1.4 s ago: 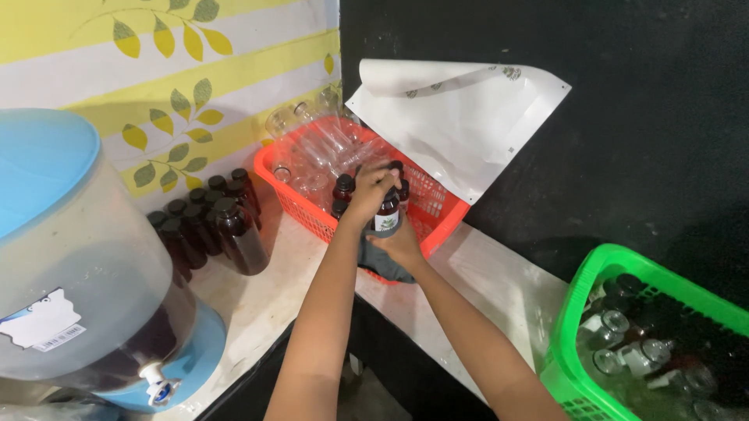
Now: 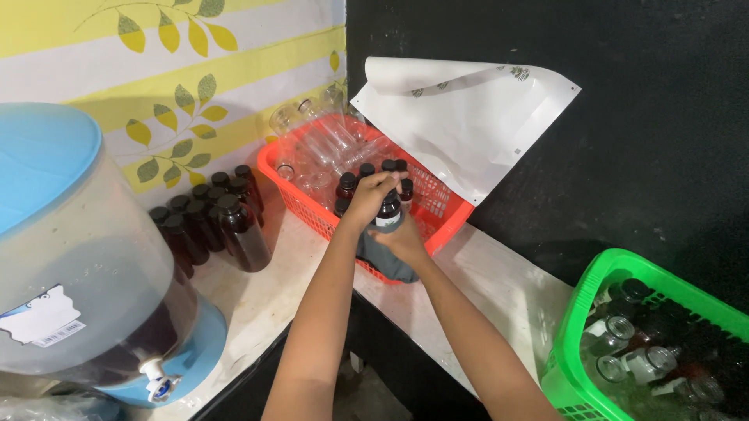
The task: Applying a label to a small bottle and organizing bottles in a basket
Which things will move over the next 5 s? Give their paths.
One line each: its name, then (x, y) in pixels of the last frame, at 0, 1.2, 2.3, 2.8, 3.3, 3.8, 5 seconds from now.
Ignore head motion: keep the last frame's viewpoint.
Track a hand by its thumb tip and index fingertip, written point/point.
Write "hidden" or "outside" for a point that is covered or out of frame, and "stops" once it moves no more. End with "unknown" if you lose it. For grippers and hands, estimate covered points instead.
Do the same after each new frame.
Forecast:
right hand: (362, 234)/(383, 206) (364, 241)/(384, 209) (365, 245)/(388, 213) (364, 219)/(389, 187) (364, 250)/(387, 228) (361, 222)/(386, 189) (369, 252)/(395, 233)

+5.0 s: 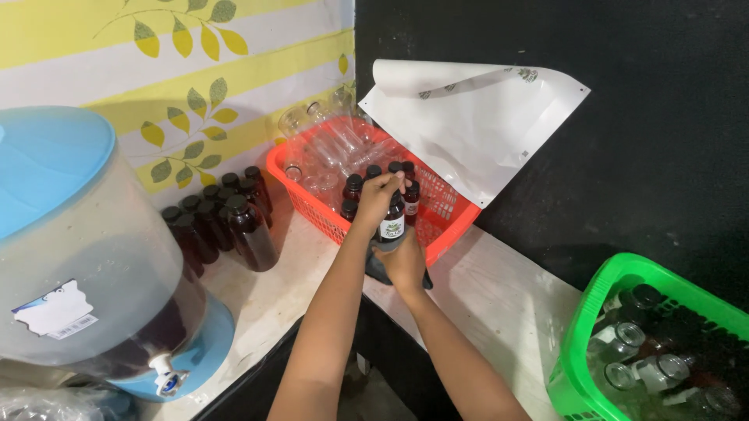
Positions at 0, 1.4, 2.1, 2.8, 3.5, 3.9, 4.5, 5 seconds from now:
dark grey cloth: (379, 268) (379, 261) (387, 260) (382, 262) (394, 266) (382, 260) (386, 269) (395, 266)
right hand: (376, 253)/(401, 234) (370, 237)/(400, 224) (371, 224)/(399, 202) (367, 237)/(403, 212) (367, 222)/(398, 195) (369, 232)/(399, 205) (373, 253)/(397, 232) (366, 239)/(386, 209)

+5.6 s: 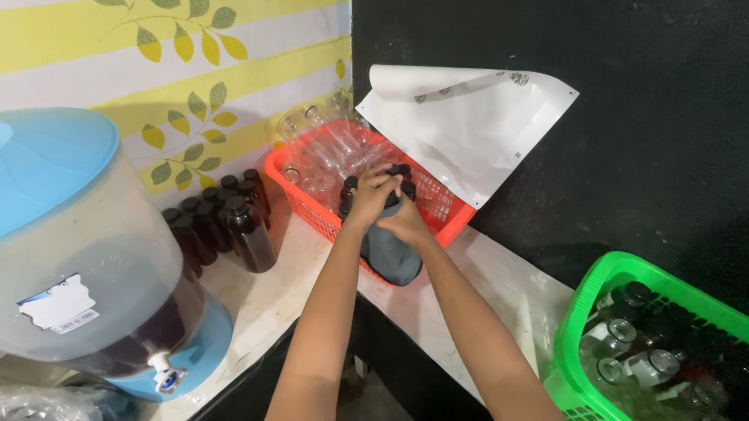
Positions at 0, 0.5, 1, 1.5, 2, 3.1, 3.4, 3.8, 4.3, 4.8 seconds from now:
left hand: (402, 178)/(402, 192) (406, 180)/(407, 195) (405, 178)/(405, 187) (406, 178)/(409, 183) (406, 179)/(407, 182) stops
right hand: (370, 220)/(377, 192) (371, 237)/(379, 211) (370, 243)/(384, 218) (368, 217)/(387, 184) (363, 218)/(386, 190) (369, 234)/(392, 209) (369, 216)/(394, 192) (366, 228)/(397, 208) (367, 242)/(394, 216) (366, 215)/(394, 191)

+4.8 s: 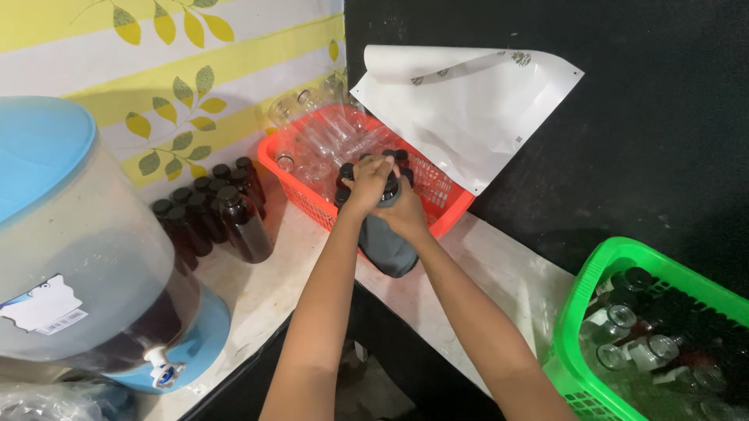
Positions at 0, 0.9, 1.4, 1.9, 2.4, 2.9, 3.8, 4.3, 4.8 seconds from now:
dark bottle with black cap and white label: (389, 193) (385, 208) (389, 195) (386, 206) (387, 208) (388, 193) (387, 207) (385, 202) (383, 214)
dark grey cloth: (387, 246) (384, 260) (389, 248) (377, 248) (387, 258) (387, 247) (387, 255) (380, 247) (376, 258)
right hand: (360, 206)/(389, 180) (366, 240)/(390, 216) (361, 206)/(386, 176) (361, 225)/(388, 198) (363, 236)/(389, 203) (356, 210)/(386, 182) (361, 228)/(389, 205) (362, 218)/(393, 194) (369, 245)/(396, 228)

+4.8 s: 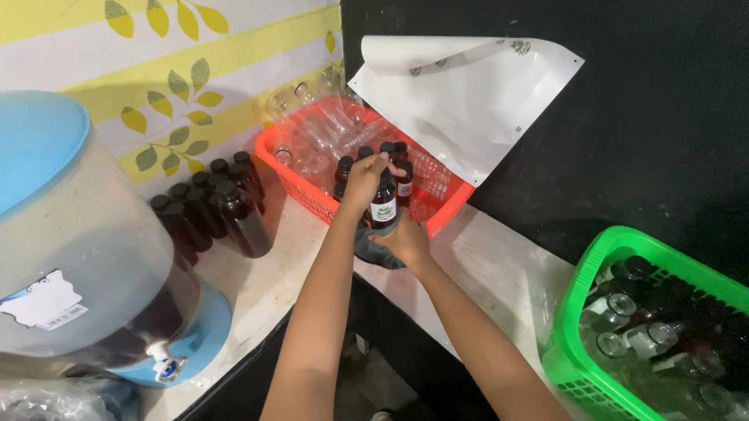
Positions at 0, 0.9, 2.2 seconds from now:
dark bottle with black cap and white label: (383, 205) (384, 186) (386, 185)
right hand: (369, 236)/(396, 219) (355, 199)/(384, 168) (364, 199)/(388, 159)

